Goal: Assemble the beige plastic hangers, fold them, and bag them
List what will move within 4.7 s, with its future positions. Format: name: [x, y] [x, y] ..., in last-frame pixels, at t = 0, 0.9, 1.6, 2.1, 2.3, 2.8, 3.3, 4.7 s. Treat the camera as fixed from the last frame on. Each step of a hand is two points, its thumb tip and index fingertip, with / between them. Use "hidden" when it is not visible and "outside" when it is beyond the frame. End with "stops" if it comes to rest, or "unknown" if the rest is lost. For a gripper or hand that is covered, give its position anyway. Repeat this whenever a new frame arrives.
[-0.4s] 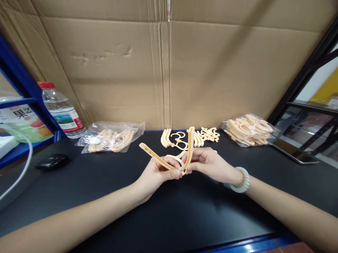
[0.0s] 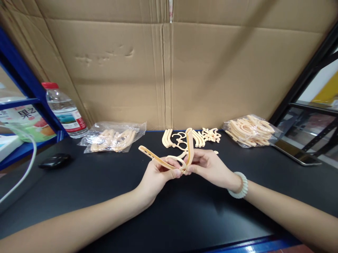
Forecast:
beige plastic hanger: [184, 171] [179, 167] [175, 161] [187, 157] stops
left hand: [184, 172]/[181, 170] [181, 167]/[176, 166] [177, 158]/[170, 161] [164, 162]/[163, 160] [162, 165]/[163, 168] [160, 160]/[161, 165] [162, 159]/[163, 163] [181, 129]/[178, 128]
right hand: [184, 171]/[183, 166] [181, 171]/[181, 165] [202, 161]/[204, 160] [215, 161]/[214, 161] [215, 159]/[214, 161] [215, 158]/[215, 159] [209, 153]/[208, 151] [205, 146]/[204, 148]

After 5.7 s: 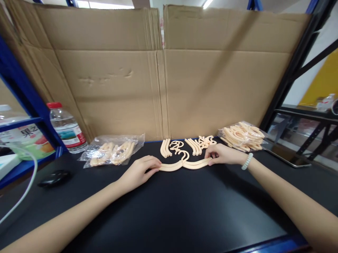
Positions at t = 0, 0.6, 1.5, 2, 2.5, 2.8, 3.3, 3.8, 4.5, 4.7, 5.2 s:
beige hanger arm: [162, 149] [162, 149] [159, 148] [159, 145] [166, 168] [165, 170] [161, 169] [162, 170] [166, 173] [164, 175] [167, 176]
beige hanger hook: [175, 145] [175, 145] [175, 146] [174, 144] [187, 151] [188, 157] [184, 150] [188, 153] [185, 157] stops
left hand: [159, 168]/[161, 170] [156, 167]/[160, 168] [164, 146]/[162, 142] [165, 142]/[163, 138] [172, 167]/[168, 167] [171, 172]/[167, 173] [168, 170]/[166, 170] [169, 172]/[167, 171] [170, 177]/[171, 175] stops
right hand: [207, 164]/[207, 162] [206, 162]/[205, 161] [170, 146]/[169, 143] [169, 142]/[169, 140] [189, 146]/[186, 148] [187, 158]/[185, 156] [187, 163]/[186, 151] [186, 162]/[185, 164] [183, 168]/[186, 170] [182, 171]/[184, 173] [181, 171]/[183, 172]

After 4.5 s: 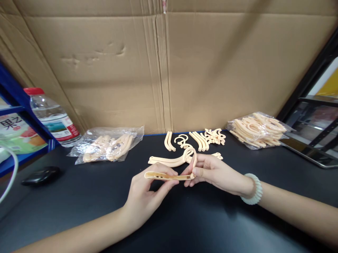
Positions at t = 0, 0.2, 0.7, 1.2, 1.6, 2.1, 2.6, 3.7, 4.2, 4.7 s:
beige hanger arm: [168, 177] [166, 179] [169, 181] [167, 180] [165, 171] [158, 176] [159, 177] [153, 177] [155, 176] [156, 170]
beige hanger hook: [193, 159] [191, 163] [191, 161] [190, 163] [193, 156] [172, 165] [175, 163] [173, 172] [170, 171] [173, 166]
beige hanger arm: [196, 140] [196, 140] [196, 140] [196, 140] [196, 140] [196, 140] [195, 137] [191, 141] [192, 155] [186, 164]
left hand: [173, 180]/[175, 179] [173, 179]/[175, 179] [176, 181]/[177, 181] [176, 180]/[174, 182] [173, 167]/[167, 169] [186, 181]/[185, 179] [186, 180]/[186, 182] [186, 183]/[183, 180] [187, 184]/[180, 182] [183, 181]/[177, 183]
right hand: [189, 170]/[192, 172] [188, 173]/[190, 175] [186, 172]/[189, 174] [187, 173]/[191, 176] [188, 169]/[191, 172] [196, 152]/[191, 149] [198, 147]/[196, 150] [194, 162]/[193, 155] [186, 177]/[181, 172] [181, 182]/[182, 181]

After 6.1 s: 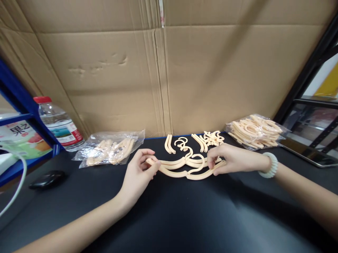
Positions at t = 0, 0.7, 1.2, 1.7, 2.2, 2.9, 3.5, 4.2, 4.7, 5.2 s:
beige hanger arm: [167, 172] [171, 172] [172, 172] [173, 172] [172, 172] [174, 170] [173, 172] [173, 177] stops
beige hanger hook: [198, 160] [189, 152] stops
beige hanger arm: [167, 144] [167, 144] [167, 144] [167, 144] [167, 144] [167, 144] [167, 144] [166, 144] [160, 142] [166, 167]
beige hanger hook: [180, 143] [180, 143] [180, 143] [180, 143] [180, 143] [180, 143] [180, 143] [179, 142] [184, 124] [205, 152]
left hand: [163, 161]/[156, 157] [166, 175]/[170, 177] [163, 171]/[169, 171] [163, 171]/[169, 172] [164, 171]/[169, 172] [165, 171]/[170, 171] [164, 172]/[171, 171] [171, 140]/[168, 136] [168, 139]/[166, 135] [172, 164]/[171, 164]
right hand: [213, 172]/[213, 172] [212, 167]/[213, 167] [213, 165]/[205, 159] [214, 166]/[209, 160] [218, 165]/[213, 159] [215, 162]/[211, 159] [215, 157]/[210, 155] [178, 140]/[180, 140] [179, 126]/[179, 127] [195, 157]/[196, 156]

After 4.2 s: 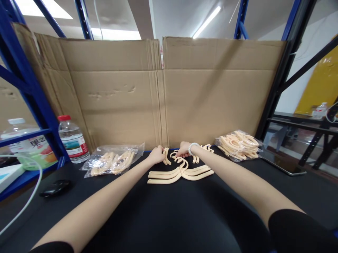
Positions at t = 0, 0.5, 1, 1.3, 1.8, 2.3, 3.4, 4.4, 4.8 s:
beige hanger arm: [164, 157] [158, 154] [162, 172] [162, 177] [165, 182] [163, 179] [165, 175] [160, 174] [156, 179]
beige hanger hook: [175, 155] [179, 139] [191, 160] [189, 164] [185, 163] [186, 165] [175, 168] [174, 169] [173, 170]
beige hanger arm: [194, 159] [194, 159] [194, 159] [194, 159] [194, 159] [194, 159] [191, 151] [188, 150] [186, 151]
left hand: [168, 153]/[166, 149] [165, 151]/[163, 148] [167, 171]/[166, 172] [166, 179]/[167, 179] [171, 184]/[172, 182] [170, 182]/[166, 178] [182, 184]/[179, 184] [179, 183]/[176, 184] [180, 186]/[175, 186]
right hand: [174, 153]/[176, 152] [175, 140]/[175, 141] [185, 165]/[187, 165] [184, 173]/[184, 173] [182, 180]/[183, 182] [179, 178]/[183, 179] [195, 155]/[193, 157] [198, 147]/[194, 148] [188, 165]/[187, 160]

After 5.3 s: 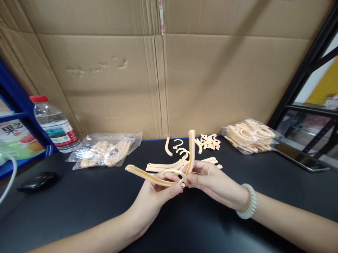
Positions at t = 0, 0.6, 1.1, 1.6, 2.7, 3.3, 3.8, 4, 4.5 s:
beige hanger arm: [153, 179] [154, 180] [153, 180] [153, 175] [168, 184] [168, 181] [169, 179] [169, 177] [169, 175]
beige hanger hook: [174, 174] [175, 174] [175, 174] [172, 164] [191, 166] [189, 158] [188, 157] [189, 156] [188, 154]
beige hanger arm: [192, 155] [192, 157] [192, 162] [191, 162] [205, 182] [203, 178] [203, 175] [203, 173] [202, 170]
left hand: [184, 187]/[180, 184] [185, 188]/[181, 187] [184, 190]/[180, 189] [182, 180]/[175, 182] [156, 182]/[155, 189] [157, 180]/[154, 184] [159, 179]/[156, 183] [161, 177]/[158, 180] [160, 174]/[159, 177]
right hand: [186, 178]/[183, 174] [185, 181]/[180, 181] [182, 185]/[179, 184] [182, 182]/[182, 178] [213, 184]/[215, 179] [213, 180]/[216, 173] [213, 176]/[216, 170] [212, 173]/[217, 169] [213, 166]/[215, 166]

